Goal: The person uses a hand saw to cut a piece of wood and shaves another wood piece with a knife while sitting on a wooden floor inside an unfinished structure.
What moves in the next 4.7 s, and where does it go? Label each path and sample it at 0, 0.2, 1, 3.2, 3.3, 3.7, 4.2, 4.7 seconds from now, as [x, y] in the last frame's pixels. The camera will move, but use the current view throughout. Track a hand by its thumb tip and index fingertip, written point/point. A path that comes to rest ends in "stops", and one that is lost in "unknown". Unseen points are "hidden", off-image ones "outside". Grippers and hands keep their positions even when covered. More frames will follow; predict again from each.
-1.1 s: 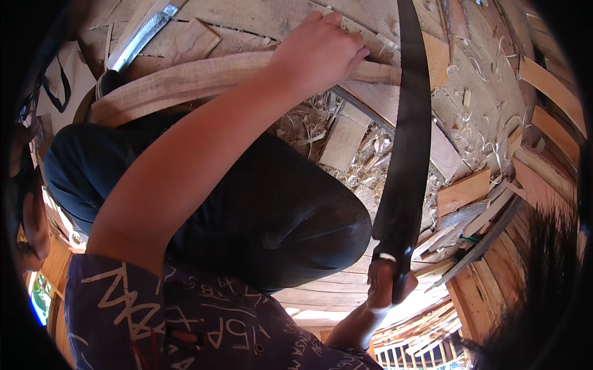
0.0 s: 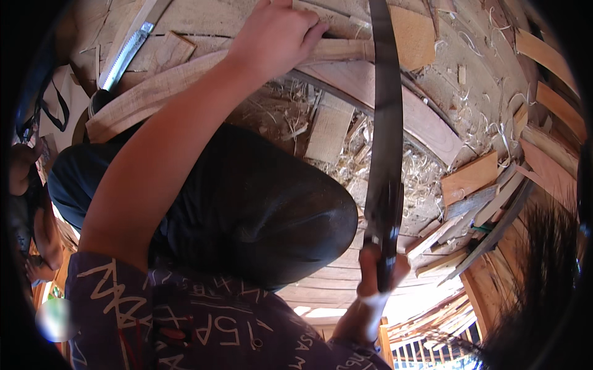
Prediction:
hand saw with dark handle: [387, 139] [400, 160] [383, 156] [405, 96] [402, 98] [397, 106] [402, 104] [426, 145]
long narrow wooden plank: [218, 67] [239, 63] [245, 52] [223, 58] [220, 60] [214, 65] [218, 61] [235, 63]
left hand: [331, 31]/[314, 34] [337, 30]/[317, 31] [325, 24]/[302, 27] [338, 22]/[318, 26] [332, 21]/[314, 26] [324, 19]/[310, 21] [349, 36]/[336, 35] [349, 23]/[337, 24]
right hand: [367, 248]/[370, 258] [375, 265]/[377, 275] [370, 261]/[375, 271] [398, 234]/[393, 243] [398, 223]/[392, 235] [385, 213]/[383, 224] [382, 207]/[384, 224] [407, 236]/[403, 238]

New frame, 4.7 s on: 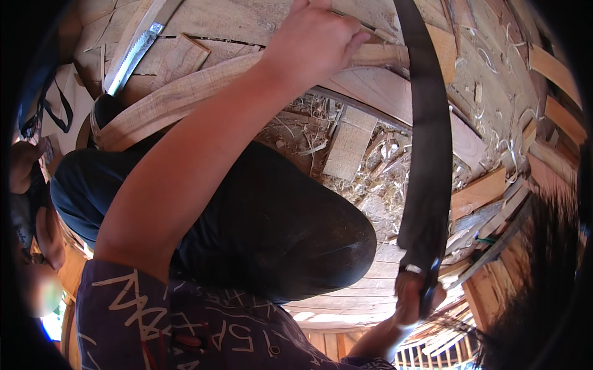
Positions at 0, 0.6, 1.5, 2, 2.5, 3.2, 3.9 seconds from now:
hand saw with dark handle: [431, 153] [426, 140] [439, 147] [441, 129] [430, 329] hidden [515, 184]
long narrow wooden plank: [236, 72] [228, 71] [222, 76] [216, 72] [120, 27] hidden hidden
left hand: [355, 29]/[341, 30] [363, 36]/[347, 36] [330, 27]/[313, 28] [233, 87]/[232, 35] [117, 79]/[104, 30] unknown
right hand: [413, 244]/[408, 246] [406, 243]/[404, 242] [413, 296]/[419, 285] [365, 287]/[365, 296] [345, 348]/[335, 342] outside [356, 254]/[344, 258]

